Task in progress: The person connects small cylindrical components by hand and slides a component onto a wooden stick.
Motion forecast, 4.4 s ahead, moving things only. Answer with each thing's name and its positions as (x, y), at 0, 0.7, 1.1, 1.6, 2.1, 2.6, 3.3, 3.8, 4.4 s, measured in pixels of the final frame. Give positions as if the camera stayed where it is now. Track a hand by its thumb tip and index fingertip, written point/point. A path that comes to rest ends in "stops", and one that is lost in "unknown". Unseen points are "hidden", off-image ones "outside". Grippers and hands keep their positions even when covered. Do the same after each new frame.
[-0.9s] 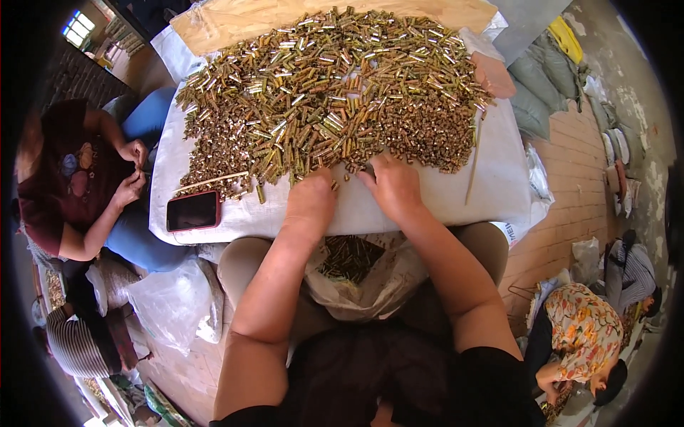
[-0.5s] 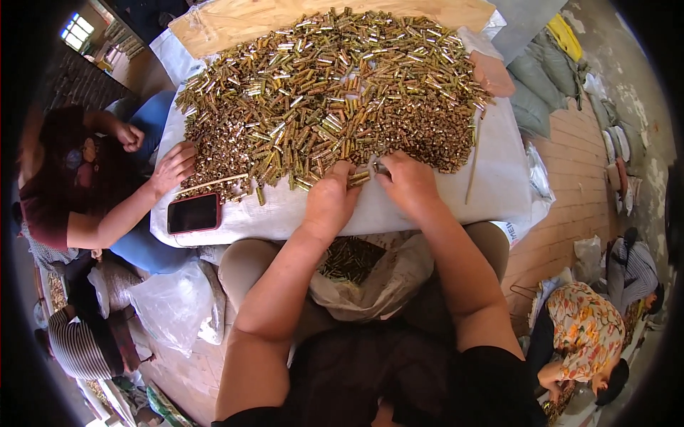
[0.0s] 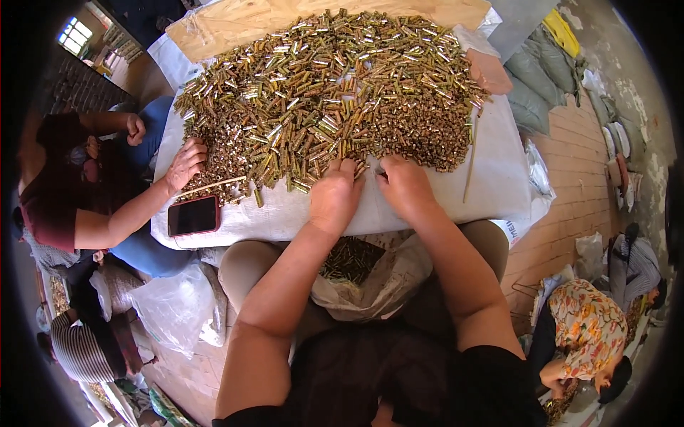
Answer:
brass-colored metal sleeve: (360, 171) (364, 173) (376, 173) (375, 176) (374, 183) hidden hidden hidden hidden
left hand: (358, 179)/(353, 171) (358, 173)/(360, 171) (376, 180)/(377, 179) (372, 181)/(375, 180) (372, 184)/(375, 190) (365, 188)/(370, 191) (353, 175)/(349, 172) (363, 172)/(364, 166) (370, 179)/(371, 175)
right hand: (381, 176)/(386, 167) (378, 168)/(374, 169) (386, 162)/(379, 165) (386, 162)/(386, 173) (380, 176)/(390, 181) (369, 185)/(383, 191) (372, 173)/(378, 166) (379, 160)/(376, 163) (378, 163)/(384, 177)

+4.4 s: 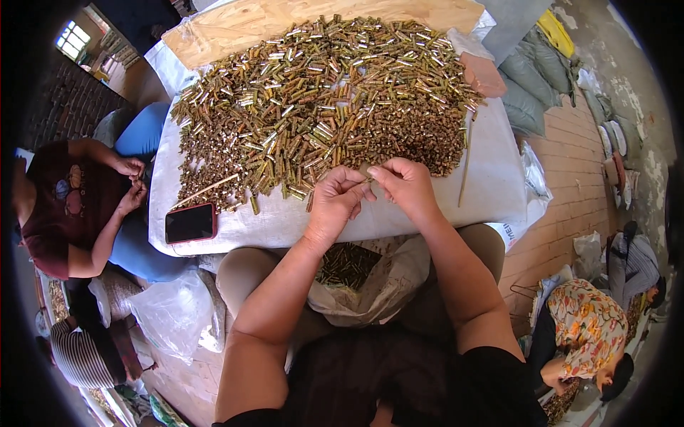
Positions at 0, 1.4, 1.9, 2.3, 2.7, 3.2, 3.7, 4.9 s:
thin wooden stick: (466, 161) (466, 161) (466, 161) (466, 161) (466, 161) (466, 161) (468, 151) (431, 153)
brass-colored metal sleeve: hidden hidden hidden (345, 178) (363, 182) (367, 182) (360, 182) (366, 180)
left hand: (365, 185)/(366, 181) (338, 185)/(344, 176) (337, 184)/(344, 174) (342, 183)/(344, 176) (362, 188)/(360, 183) (359, 187)/(363, 178) (353, 179)/(357, 176) (362, 184)/(367, 179)
right hand: (373, 169)/(379, 182) (382, 183)/(385, 177) (374, 189)/(385, 182) (380, 181)/(386, 175) (376, 171)/(373, 178) (375, 173)/(376, 175) (451, 146)/(459, 148) (430, 149)/(425, 148)

